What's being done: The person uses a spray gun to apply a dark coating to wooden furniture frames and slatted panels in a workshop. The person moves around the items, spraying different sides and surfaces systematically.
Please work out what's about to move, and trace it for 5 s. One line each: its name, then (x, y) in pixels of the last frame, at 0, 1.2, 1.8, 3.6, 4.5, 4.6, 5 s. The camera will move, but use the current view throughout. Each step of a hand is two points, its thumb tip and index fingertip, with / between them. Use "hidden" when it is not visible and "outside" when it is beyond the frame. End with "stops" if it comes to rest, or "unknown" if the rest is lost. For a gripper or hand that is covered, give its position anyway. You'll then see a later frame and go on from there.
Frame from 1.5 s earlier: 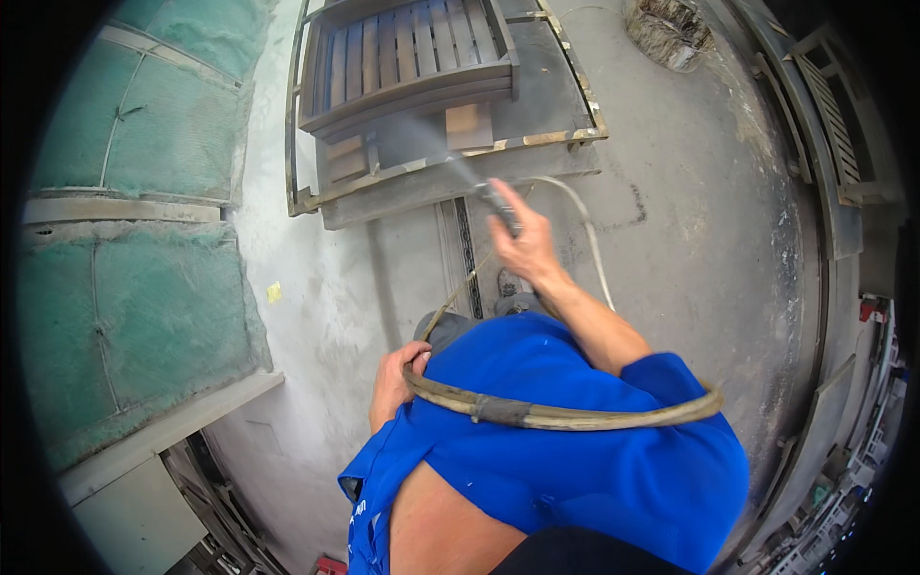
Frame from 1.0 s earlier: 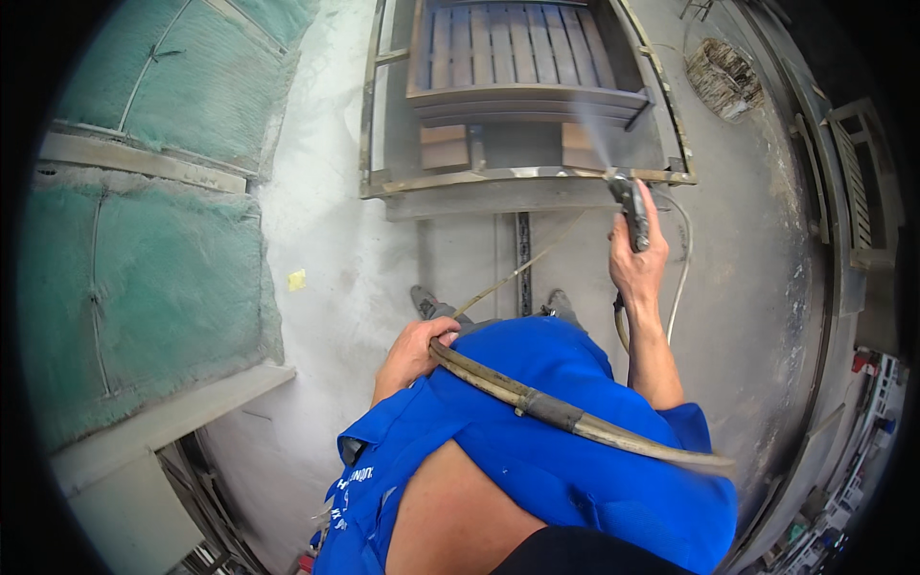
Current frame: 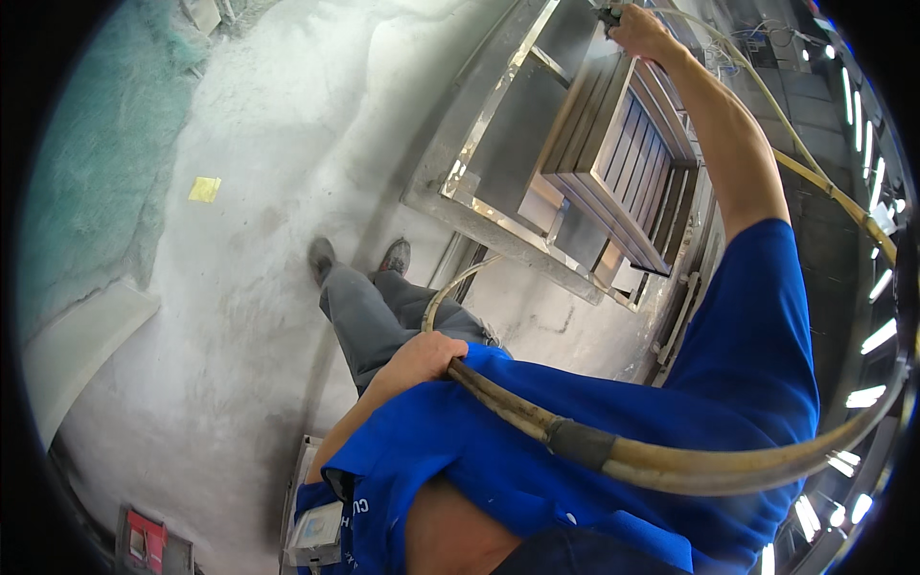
metal spray gun: (611, 16) (624, 28) outside (710, 152) (743, 203) (751, 223) (742, 313)
yellowish taped double hose: (579, 443) (437, 418) (409, 432) (579, 238) (536, 284) (525, 299) (538, 404)
left hand: (457, 368)/(455, 359) (390, 342)/(388, 337) (379, 361)/(379, 359) (498, 166)/(517, 178) (466, 223)/(482, 238) (453, 246)/(460, 262) (481, 298)/(491, 301)
right hand: (611, 32)/(604, 21) (622, 29)/(608, 8) (652, 9)/(658, 7) (712, 156)/(697, 137) (747, 213)/(731, 188) (755, 233)/(740, 204) (741, 329)/(739, 294)

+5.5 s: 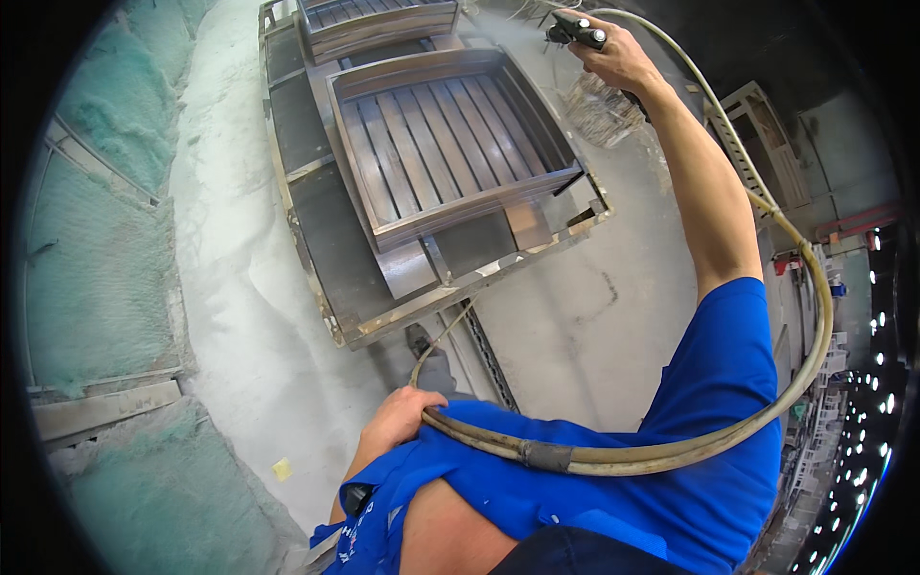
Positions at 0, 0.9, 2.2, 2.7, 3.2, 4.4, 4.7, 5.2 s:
metal spray gun: (575, 32) (550, 88) (536, 53) (592, 48) (600, 55) (438, 22) (450, 31) (584, 43)
yellowish taped double hose: (546, 456) (540, 389) (698, 317) (723, 282) (727, 209) (705, 158) (700, 146) (711, 132)
left hand: (428, 415)/(443, 403) (444, 374)/(444, 367) (626, 364)/(620, 362) (670, 315)/(665, 315) (693, 268)/(686, 270) (696, 206)/(692, 209) (699, 195)/(695, 199) (706, 190)/(703, 195)
right hand: (574, 49)/(559, 16) (540, 96)/(544, 71) (536, 64)/(518, 42) (591, 59)/(575, 50) (607, 66)/(585, 50) (452, 30)/(422, 20) (463, 39)/(434, 23) (597, 51)/(571, 39)

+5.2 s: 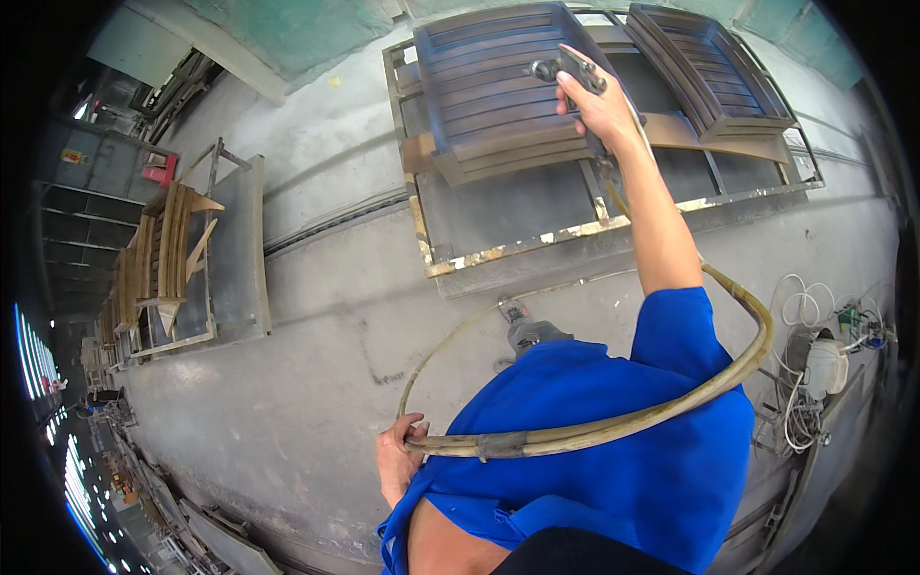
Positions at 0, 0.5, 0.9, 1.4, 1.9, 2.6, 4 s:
metal spray gun: (574, 72) (603, 71) (682, 75) (743, 102) (674, 70) (486, 79) (369, 326)
yellowish taped double hose: (502, 446) (558, 458) (698, 377) (743, 421) (703, 527) (628, 538) (235, 427)
left hand: (423, 428)/(418, 420) (473, 423)/(469, 426) (540, 382)/(532, 386) (546, 375)/(539, 374) (500, 433)/(496, 429) (441, 464)/(438, 461) (225, 369)/(224, 366)
right hand: (557, 76)/(559, 49) (590, 75)/(594, 56) (677, 77)/(669, 54) (736, 108)/(732, 84) (660, 69)/(671, 84) (453, 88)/(464, 61) (354, 333)/(370, 312)

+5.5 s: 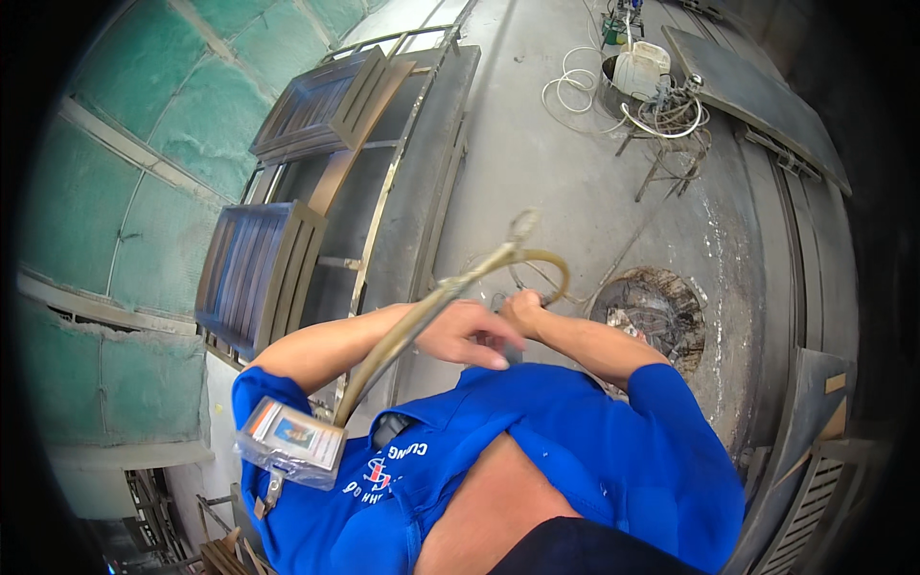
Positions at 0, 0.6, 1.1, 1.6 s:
metal spray gun: (506, 303) (517, 156) (581, 101) (607, 98)
yellowish taped double hose: (417, 319) (448, 139) (531, 75) (558, 58)
left hand: (500, 366)/(520, 348) (565, 81)/(567, 79) (552, 63)/(550, 63) (555, 59)/(554, 60)
right hand: (516, 320)/(516, 316) (521, 215)/(511, 203) (648, 114)/(656, 111) (652, 114)/(666, 107)

